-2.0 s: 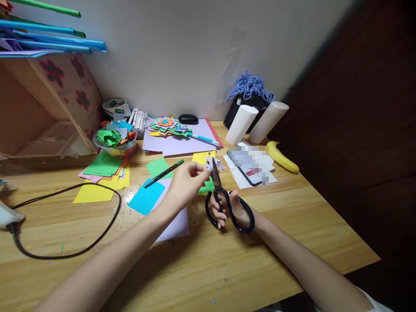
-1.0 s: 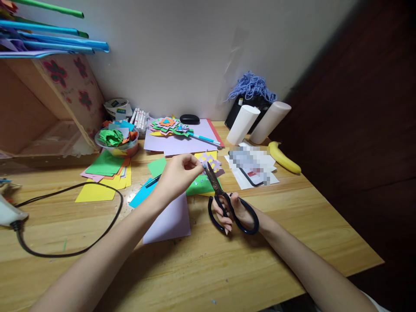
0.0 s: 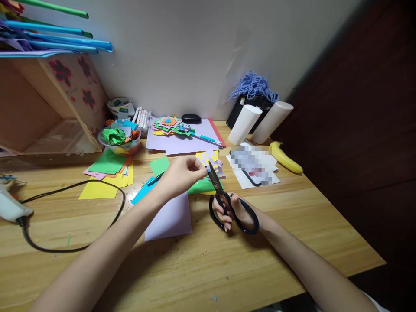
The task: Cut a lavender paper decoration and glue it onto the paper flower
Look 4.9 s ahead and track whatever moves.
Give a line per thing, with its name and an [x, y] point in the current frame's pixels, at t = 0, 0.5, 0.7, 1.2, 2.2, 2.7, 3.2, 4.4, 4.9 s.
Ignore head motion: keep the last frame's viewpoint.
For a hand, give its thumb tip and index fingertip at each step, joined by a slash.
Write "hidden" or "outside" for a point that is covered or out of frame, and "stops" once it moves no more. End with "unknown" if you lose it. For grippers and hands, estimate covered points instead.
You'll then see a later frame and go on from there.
left hand: [208, 172]/[202, 176] [207, 172]/[205, 178] [206, 172]/[205, 178] [206, 172]/[205, 177] [208, 174]/[206, 179] [211, 169]/[207, 177] [207, 157]/[204, 169] [217, 172]/[211, 181] [210, 172]/[208, 179]

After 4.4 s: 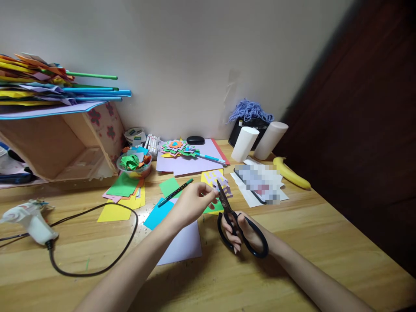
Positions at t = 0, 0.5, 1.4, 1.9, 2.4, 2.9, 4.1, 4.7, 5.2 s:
lavender paper with cut-out holes: [221, 184] [222, 185] [221, 186] [217, 193] stops
left hand: [222, 192]/[218, 201] [217, 192]/[215, 198] [215, 191]/[213, 197] [215, 186]/[211, 194] [214, 192]/[214, 198] [213, 193]/[213, 197] [213, 194]/[212, 197] [210, 190]/[210, 193] [211, 191]/[211, 194]
right hand: [243, 217]/[229, 233] [242, 219]/[230, 233] [243, 221]/[231, 233] [242, 221]/[232, 234] [242, 221]/[232, 234] [239, 221]/[232, 233] [237, 223]/[232, 232] [238, 222]/[234, 233] [245, 221]/[231, 236]

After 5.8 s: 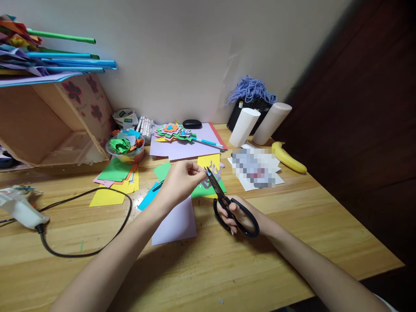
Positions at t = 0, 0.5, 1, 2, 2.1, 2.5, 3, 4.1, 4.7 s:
black scissors: [224, 200] [223, 200] [230, 191] [228, 179] [228, 180] stops
lavender paper with cut-out holes: [209, 179] [209, 179] [209, 179] [174, 203] [159, 201] [132, 202] [127, 204] [91, 227] [111, 212]
layered paper flower on a blue stem: [173, 133] [173, 133] [173, 133] [173, 133] [173, 133] [173, 133] [173, 133] [70, 169] outside
left hand: [205, 175]/[204, 180] [204, 175]/[203, 180] [190, 176]/[186, 182] [176, 188]/[168, 192] [158, 190]/[152, 194] [121, 195]/[118, 196] [112, 198]/[119, 199] [82, 257]/[106, 234] outside/[11, 283]
right hand: [232, 205]/[226, 216] [229, 207]/[226, 216] [225, 198]/[229, 203] [229, 182]/[233, 181] [231, 184]/[234, 182] [240, 164]/[240, 158] [218, 151]/[216, 147] [90, 262]/[83, 239] [126, 220]/[129, 209]

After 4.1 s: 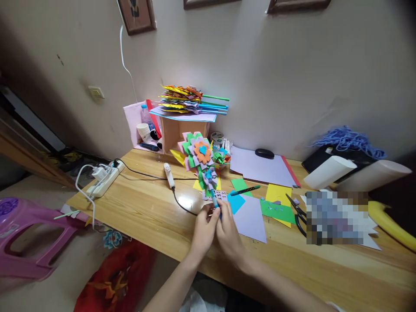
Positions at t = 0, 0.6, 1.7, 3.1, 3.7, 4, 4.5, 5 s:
lavender paper with cut-out holes: [218, 196] [211, 193] [234, 181] stops
layered paper flower on a blue stem: [202, 161] [170, 164] [142, 177] [172, 177] [171, 175] [171, 175] [174, 175] [176, 175]
white hot glue gun: [169, 175] hidden [189, 162] [192, 163] [191, 165] [191, 166] [189, 170] [188, 166]
left hand: [219, 208]/[221, 203] [179, 205]/[181, 204] [149, 214]/[153, 217] [169, 213]/[174, 218] [169, 212]/[173, 217] [169, 213]/[173, 217] [171, 213]/[175, 217] [174, 214]/[178, 218]
right hand: [216, 213]/[213, 200] [216, 203]/[215, 196] [188, 174]/[187, 174] [196, 177]/[196, 177] [198, 180]/[203, 187] [198, 182]/[197, 183] [198, 184]/[196, 184] [197, 180]/[195, 181]

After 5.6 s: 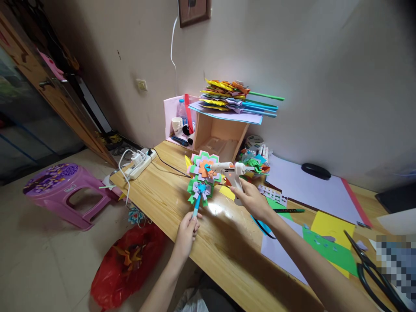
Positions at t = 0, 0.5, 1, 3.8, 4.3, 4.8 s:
layered paper flower on a blue stem: [204, 174] [167, 159] [320, 161] [354, 227] [354, 228] [349, 218]
white hot glue gun: [229, 170] [201, 166] [196, 168] stops
left hand: [199, 214]/[201, 219] [178, 212]/[182, 214] [295, 220]/[286, 223] [322, 256]/[314, 263] [323, 256]/[315, 264] [323, 248]/[310, 254]
right hand: [230, 187]/[227, 187] [196, 174]/[196, 173] [262, 207]/[260, 201] [394, 239]/[390, 241] [398, 243]/[393, 245] outside

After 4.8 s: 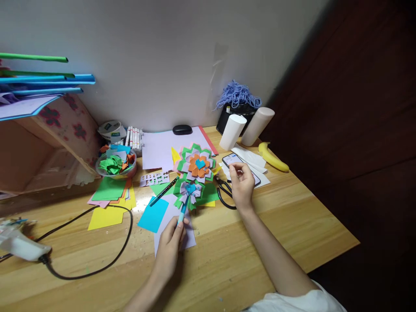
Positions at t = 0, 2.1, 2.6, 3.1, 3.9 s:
layered paper flower on a blue stem: [196, 172] [202, 177] [202, 178] [191, 173] [172, 165]
right hand: [229, 168]/[226, 168] [213, 165]/[215, 167] [213, 164]/[214, 166] [223, 158]/[225, 159] [197, 190]/[197, 192]

